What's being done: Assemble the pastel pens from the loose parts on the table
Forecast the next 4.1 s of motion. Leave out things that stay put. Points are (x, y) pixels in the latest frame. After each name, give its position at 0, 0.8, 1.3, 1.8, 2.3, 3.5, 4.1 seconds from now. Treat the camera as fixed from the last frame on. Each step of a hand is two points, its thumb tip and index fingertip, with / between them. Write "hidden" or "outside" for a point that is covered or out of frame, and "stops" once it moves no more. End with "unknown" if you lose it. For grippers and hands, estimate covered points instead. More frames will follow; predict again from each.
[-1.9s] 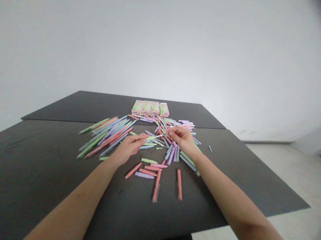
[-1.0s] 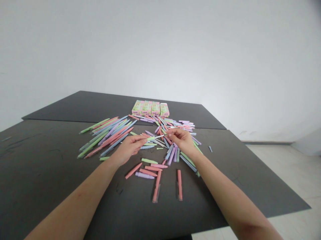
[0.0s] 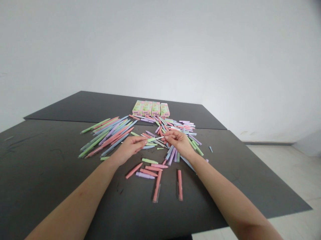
green tapered pen barrel: (150, 161) (149, 160) (165, 141) (175, 132) (174, 133) (172, 136) (166, 140)
right hand: (164, 137)/(164, 136) (147, 162)/(147, 159) (162, 144)/(164, 144) (172, 134)/(171, 131) (171, 136)/(169, 133) (169, 139)/(168, 136) (163, 143)/(163, 141)

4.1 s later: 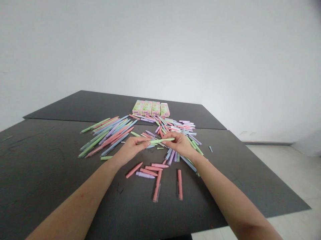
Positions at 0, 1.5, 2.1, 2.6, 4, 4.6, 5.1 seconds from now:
green pen half with white refill: (151, 142) (144, 142) (144, 141) (145, 141) stops
green tapered pen barrel: (167, 139) (159, 141) (160, 141) (160, 139) (158, 140) (158, 140) (157, 138)
left hand: (152, 143)/(154, 142) (151, 144)/(153, 141) (149, 143)/(152, 141) (148, 142)/(151, 139) (147, 142)/(151, 139) (146, 141)/(150, 139) (145, 140)/(149, 136)
right hand: (163, 143)/(163, 140) (164, 138)/(163, 147) (164, 137)/(167, 147) (165, 140)/(166, 139) (162, 141)/(165, 143) (162, 142)/(163, 142) (163, 138)/(162, 136)

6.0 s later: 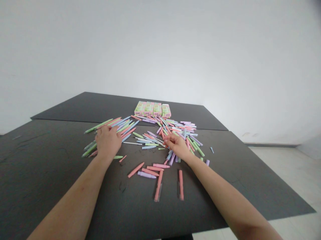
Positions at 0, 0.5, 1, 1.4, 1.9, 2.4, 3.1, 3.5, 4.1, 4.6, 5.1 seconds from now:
green upper pen barrel: hidden hidden hidden hidden hidden hidden hidden (170, 132) (158, 137) (156, 141) (154, 138)
left hand: (119, 132)/(118, 127) (122, 139)/(123, 134) (132, 137)/(139, 129) (132, 141)/(141, 138) (138, 140)/(142, 140) (140, 140)/(145, 139) (137, 139)/(139, 139) (143, 140)/(145, 140) (151, 140)/(153, 134) (151, 139)/(154, 138) (149, 138)/(149, 133)
right hand: (165, 142)/(164, 141) (165, 143)/(162, 142) (163, 144)/(156, 144) (155, 149)/(149, 146) (160, 151)/(156, 150) (177, 134)/(175, 136) (175, 138)/(175, 140) (172, 134)/(174, 137) (164, 142)/(161, 141) (162, 144)/(159, 143) (159, 145)/(160, 146)

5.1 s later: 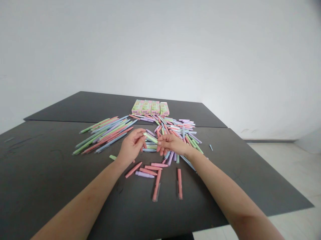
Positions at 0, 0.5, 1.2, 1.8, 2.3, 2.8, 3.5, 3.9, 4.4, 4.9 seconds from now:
green upper pen barrel: (151, 137) (149, 137) (149, 135) (150, 133) (144, 127) (144, 128) (150, 135) stops
small green pen plunger: hidden hidden hidden hidden (162, 149) (179, 127) hidden hidden hidden hidden
left hand: (146, 137)/(147, 132) (142, 135)/(142, 132) (145, 135)/(143, 135) (148, 140)/(149, 142) (144, 135)/(145, 139) (144, 135)/(145, 138) (147, 141)/(147, 145) (145, 139)/(146, 139) stops
right hand: (157, 144)/(158, 146) (154, 142)/(156, 142) (159, 137)/(157, 136) (161, 139)/(159, 138) (163, 151)/(162, 152) (177, 126)/(178, 128) (165, 142)/(161, 141) (167, 140)/(164, 139) (166, 145)/(162, 144) (164, 149)/(163, 150)

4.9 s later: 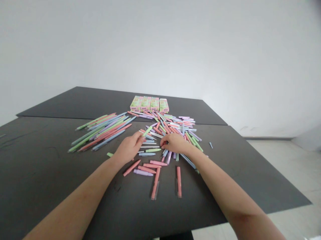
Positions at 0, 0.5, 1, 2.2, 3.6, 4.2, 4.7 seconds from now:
green upper pen barrel: (147, 131) (148, 132) (140, 127) (155, 133) (157, 139) (160, 143) (160, 142)
left hand: (144, 138)/(146, 139) (145, 138)/(146, 139) (138, 133)/(139, 136) (150, 139)/(151, 140) (151, 144)/(153, 145) (153, 147)/(155, 147) (153, 147)/(155, 148)
right hand: (163, 147)/(162, 147) (166, 142)/(163, 144) (151, 137)/(152, 136) (162, 142)/(161, 143) (143, 125)/(140, 126) (153, 132)/(155, 133) (149, 131)/(151, 133)

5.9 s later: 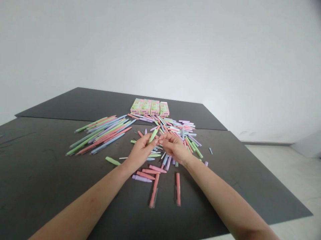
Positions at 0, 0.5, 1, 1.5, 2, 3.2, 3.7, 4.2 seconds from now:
green upper pen barrel: (153, 135) (147, 135) stops
left hand: (158, 140)/(158, 140) (154, 140)/(153, 145) stops
right hand: (160, 141)/(160, 140) (163, 147)/(162, 141) (161, 139)/(161, 139) (161, 138)/(162, 143) (159, 140)/(159, 142) (156, 147)/(157, 150) stops

